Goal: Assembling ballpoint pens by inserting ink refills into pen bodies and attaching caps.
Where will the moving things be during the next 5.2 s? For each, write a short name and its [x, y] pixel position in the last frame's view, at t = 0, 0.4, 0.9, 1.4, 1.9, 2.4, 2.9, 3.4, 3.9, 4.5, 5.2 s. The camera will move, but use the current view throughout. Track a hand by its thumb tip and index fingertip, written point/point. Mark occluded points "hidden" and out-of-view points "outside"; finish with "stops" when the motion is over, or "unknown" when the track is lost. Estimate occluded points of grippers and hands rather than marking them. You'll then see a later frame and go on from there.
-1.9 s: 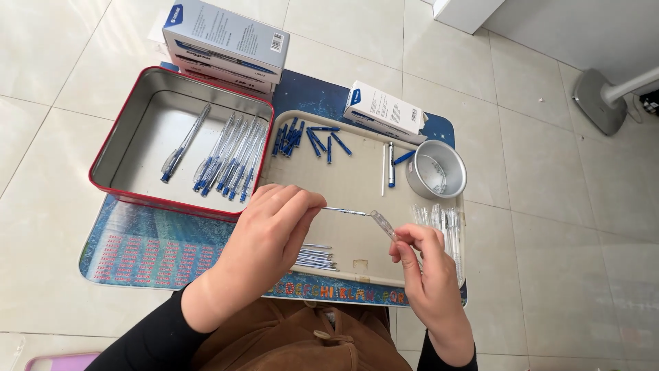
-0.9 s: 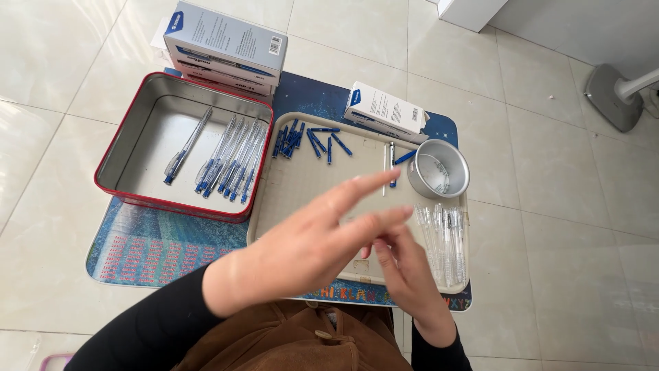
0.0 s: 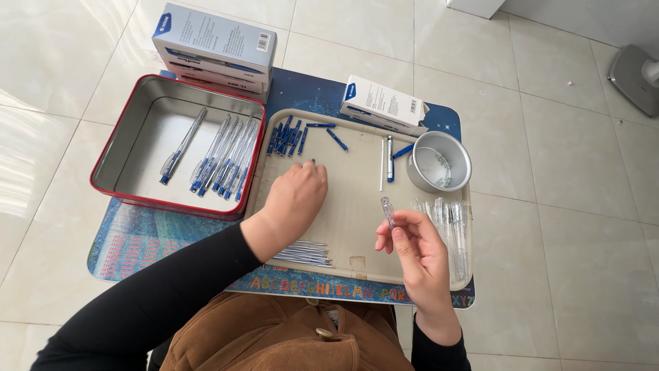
clear pen barrel: [392, 223] [378, 221] [373, 221] [366, 224] [358, 230] [356, 231] [359, 229] [325, 204] [182, 145] [202, 154] [202, 154]
blue pen clicker cap: hidden hidden [319, 189] [325, 199] [327, 206] [338, 210] [355, 207] [308, 194] [170, 159] [180, 170] [190, 181]
left hand: [311, 182]/[312, 180] [302, 199]/[304, 194] [302, 197]/[305, 189] [309, 195]/[313, 195] [313, 199]/[317, 200] [327, 198]/[329, 196] [342, 215]/[346, 198] [298, 201]/[297, 192] [163, 169]/[155, 167] [196, 165]/[193, 162] [297, 226]/[300, 223]
right hand: [393, 233]/[389, 220] [380, 235]/[373, 222] [373, 235]/[367, 222] [366, 235]/[358, 224] [359, 242]/[350, 227] [356, 240]/[348, 225] [371, 228]/[352, 221] [373, 234]/[359, 211] [404, 236]/[394, 226] stops

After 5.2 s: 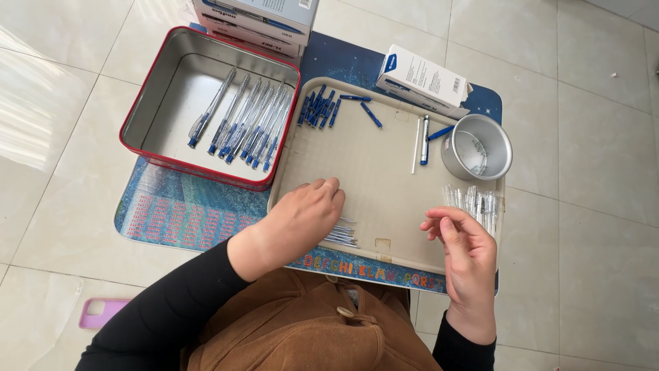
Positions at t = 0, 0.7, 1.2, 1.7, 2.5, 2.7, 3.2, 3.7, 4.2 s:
thin ink refill: [338, 220] [370, 186] [369, 182] [370, 183] [373, 184] [372, 186] [376, 186] [375, 182] [377, 191]
small metal spring: hidden hidden hidden hidden [491, 151] [470, 165] [410, 180] [398, 181] [386, 192]
left hand: [326, 206]/[329, 203] [356, 185]/[358, 178] [353, 179]/[356, 175] [356, 178]/[358, 177] [355, 178]/[356, 177] [356, 183]/[357, 179] [358, 181]/[367, 186] [357, 180]/[367, 180] [358, 184]/[365, 187]
right hand: [442, 224]/[430, 215] [477, 163]/[475, 151] [469, 158]/[469, 149] [476, 160]/[472, 154] [502, 142]/[500, 138] [482, 161]/[482, 155] [427, 174]/[421, 168] [411, 182]/[406, 176] [383, 202]/[384, 188]

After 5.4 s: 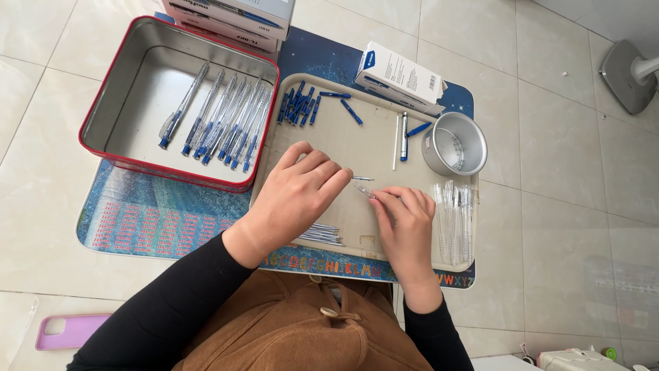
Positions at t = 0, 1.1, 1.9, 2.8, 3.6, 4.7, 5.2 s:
clear pen barrel: [371, 196] [377, 203] [395, 205] [397, 192] [395, 197] [400, 197] [408, 204]
blue pen clicker cap: hidden hidden hidden [366, 162] [384, 176] [397, 180] [395, 188]
left hand: [336, 173]/[343, 176] [349, 184]/[353, 190] [316, 123]/[321, 108] [353, 158]/[363, 156] [365, 166]/[381, 171] [386, 169]/[394, 165] [392, 184]/[396, 174]
right hand: [372, 200]/[372, 193] [379, 205]/[373, 197] [395, 210]/[388, 203] [396, 197]/[392, 187] [391, 196]/[388, 186] [395, 196]/[390, 188] [400, 200]/[407, 182]

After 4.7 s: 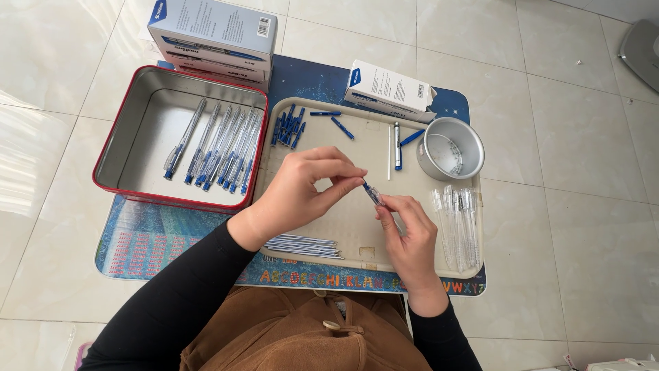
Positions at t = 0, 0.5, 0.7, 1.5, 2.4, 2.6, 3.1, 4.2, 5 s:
clear pen barrel: [383, 206] [387, 212] [387, 214] [198, 132] hidden hidden hidden hidden hidden
blue pen clicker cap: [369, 190] [373, 197] [373, 200] [168, 170] hidden hidden hidden hidden hidden
thin ink refill: hidden hidden hidden hidden hidden hidden [319, 233] [318, 180] [341, 205]
left hand: [357, 180]/[364, 176] [367, 194]/[368, 184] [366, 196]/[367, 185] [184, 145]/[171, 158] [301, 243]/[305, 236] [307, 239]/[305, 233] [309, 226]/[306, 222] [311, 181]/[314, 185] [332, 213]/[339, 214]
right hand: [378, 206]/[373, 198] [383, 208]/[387, 191] [383, 209]/[381, 205] [396, 211]/[414, 182] [385, 207]/[388, 186] [382, 207]/[379, 192] [383, 207]/[376, 195] [451, 152]/[450, 149] [388, 175]/[379, 175]

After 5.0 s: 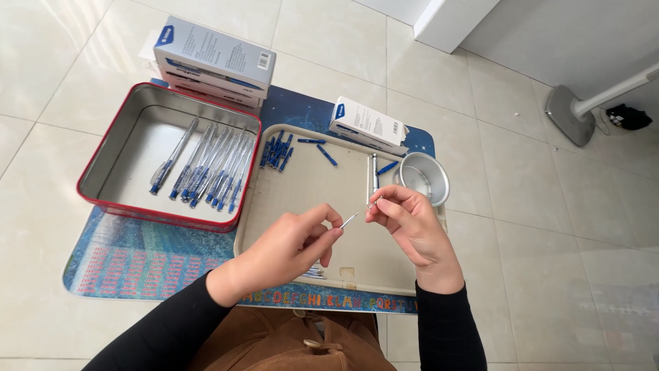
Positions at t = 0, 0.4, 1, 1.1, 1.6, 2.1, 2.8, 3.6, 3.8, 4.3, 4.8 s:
thin ink refill: [341, 226] [340, 226] [336, 226] [337, 224] [338, 223] [327, 219] [337, 228] hidden hidden hidden hidden
small metal spring: [371, 205] [359, 211] [348, 218] [348, 215] [348, 215] [342, 217] hidden hidden hidden hidden hidden
clear pen barrel: hidden hidden hidden hidden [397, 230] [345, 224] [359, 232] [385, 226] [381, 223] [366, 225] [364, 230]
blue pen clicker cap: hidden hidden hidden hidden hidden hidden hidden hidden [301, 159] [355, 202] [352, 213]
left hand: [332, 234]/[339, 234] [331, 233]/[337, 234] [331, 230]/[337, 231] [330, 229]/[335, 229] [331, 228]/[334, 230] [324, 220]/[325, 221] [317, 222]/[321, 227] [284, 169]/[285, 160] [286, 173]/[286, 165] [340, 193]/[344, 199] [340, 201]/[339, 208]
right hand: [379, 200]/[371, 199] [367, 205]/[361, 204] [390, 215]/[388, 207] [410, 218]/[414, 218] [390, 232]/[396, 230] [351, 232]/[341, 225] [365, 237]/[355, 228] [384, 230]/[377, 226] [380, 228]/[374, 223] [369, 230]/[362, 221] [367, 233]/[358, 223]

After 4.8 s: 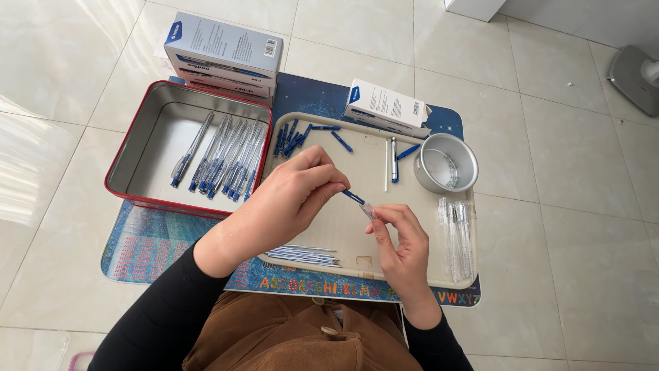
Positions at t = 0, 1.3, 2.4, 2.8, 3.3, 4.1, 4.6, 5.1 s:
clear pen barrel: [373, 215] [363, 222] [212, 139] [203, 149] stops
blue pen clicker cap: [353, 197] [353, 207] [225, 183] [191, 177] stops
thin ink refill: hidden hidden hidden hidden [325, 238] [325, 194] stops
left hand: [340, 185]/[341, 193] [356, 212]/[359, 202] [216, 179]/[211, 171] [304, 240]/[304, 237] [315, 232]/[309, 232] [312, 194]/[316, 193] stops
right hand: [376, 218]/[367, 208] [366, 225]/[357, 214] [433, 217]/[429, 204] [434, 216]/[430, 206] [449, 212]/[443, 204] [446, 163]/[443, 160] [447, 165]/[442, 161] [433, 166]/[435, 164]

